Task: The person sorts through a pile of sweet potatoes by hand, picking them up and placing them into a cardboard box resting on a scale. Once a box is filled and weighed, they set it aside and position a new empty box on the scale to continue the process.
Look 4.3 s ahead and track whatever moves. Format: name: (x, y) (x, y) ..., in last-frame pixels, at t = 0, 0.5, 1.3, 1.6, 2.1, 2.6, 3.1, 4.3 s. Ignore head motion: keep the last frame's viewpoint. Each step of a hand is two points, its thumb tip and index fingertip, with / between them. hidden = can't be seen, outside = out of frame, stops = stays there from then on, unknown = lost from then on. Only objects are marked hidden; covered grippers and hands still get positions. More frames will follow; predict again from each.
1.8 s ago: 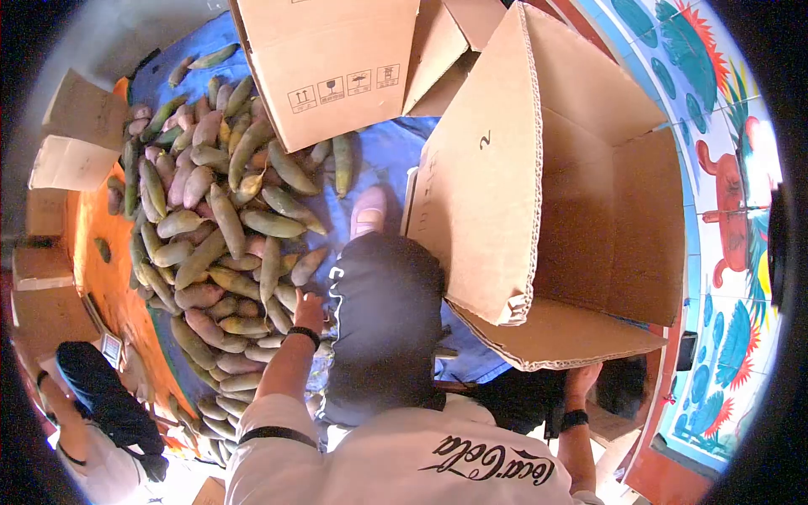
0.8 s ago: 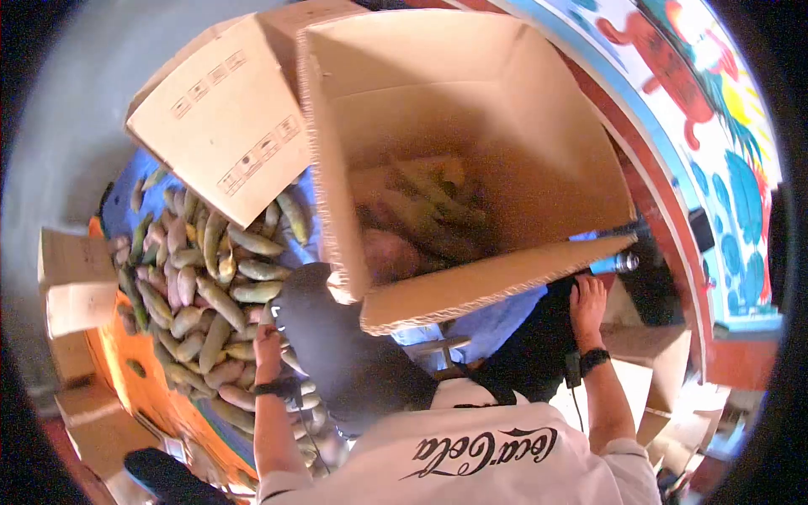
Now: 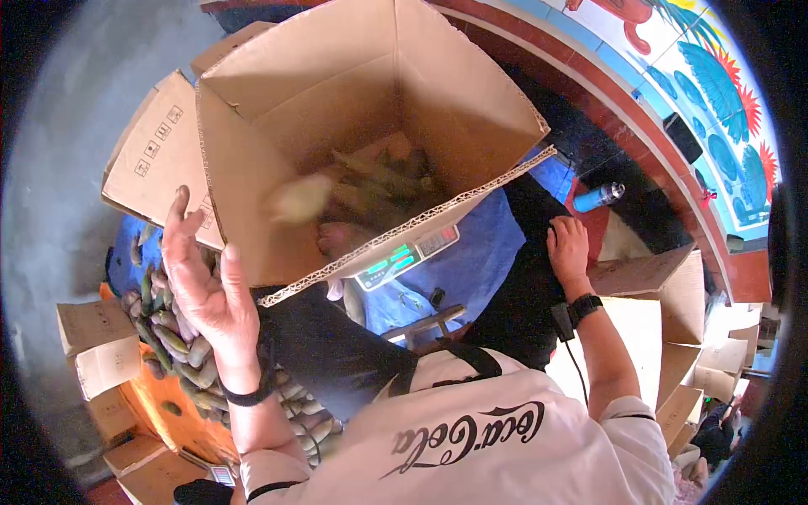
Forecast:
brownish-green sweet potato: (300, 199) (364, 231) stops
left hand: (226, 241)/(196, 208) (200, 292)/(196, 262) (255, 324)/(258, 318) (279, 344)/(282, 341) (303, 362)/(305, 360) (302, 361)/(303, 360) (315, 370)/(314, 371) (269, 350)/(277, 359)

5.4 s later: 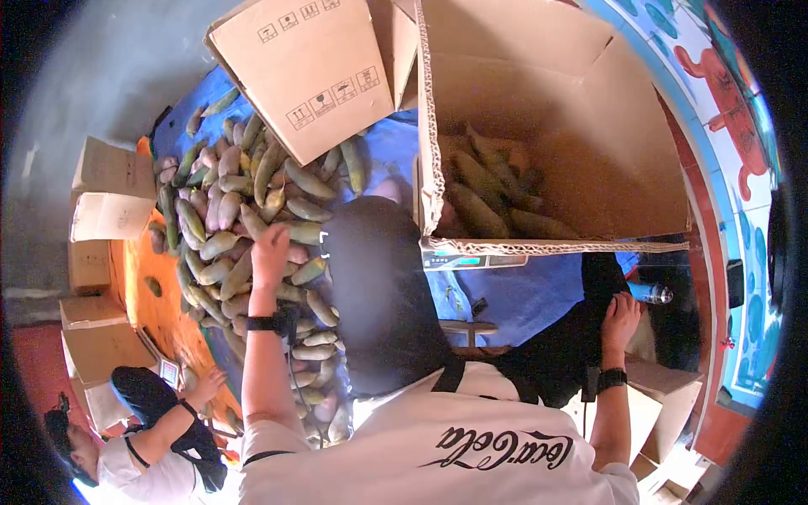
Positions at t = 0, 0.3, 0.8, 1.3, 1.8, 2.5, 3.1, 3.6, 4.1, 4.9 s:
thick green sweet potato: (303, 232) (303, 232) (300, 231) (303, 242) (262, 164) (520, 203) stops
yellowish-green sweet potato: (270, 286) (270, 286) (270, 286) (270, 286) (270, 286) (270, 286) (270, 286) (270, 286) (270, 272) (305, 247)
left hand: (286, 232)/(282, 230) (303, 268)/(304, 266) (325, 249)/(317, 237) (318, 242)/(308, 237) (272, 204)/(258, 180) (323, 116)/(321, 83) (287, 263)/(284, 262) (289, 287)/(282, 280) (291, 262)/(282, 250) (304, 268)/(302, 255)
right hand: (614, 301)/(618, 296) (615, 298)/(618, 294) (613, 313)/(619, 302) (612, 318)/(617, 309) (615, 297)/(618, 296) (616, 301)/(619, 299) (614, 298)/(617, 295) (615, 297)/(617, 293) (605, 292)/(613, 285) (611, 303)/(617, 296)

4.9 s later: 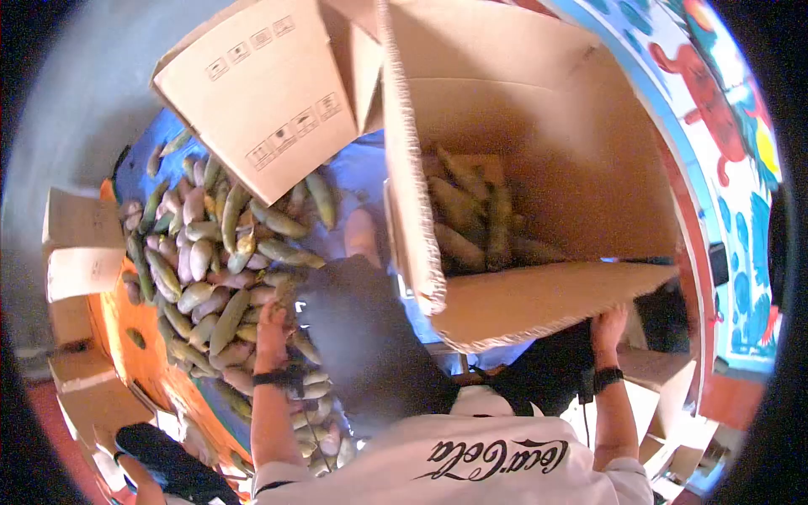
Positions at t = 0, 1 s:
yellowish-green sweet potato: (284, 293) (558, 244)
left hand: (287, 316)/(283, 302) (336, 248)/(300, 167)

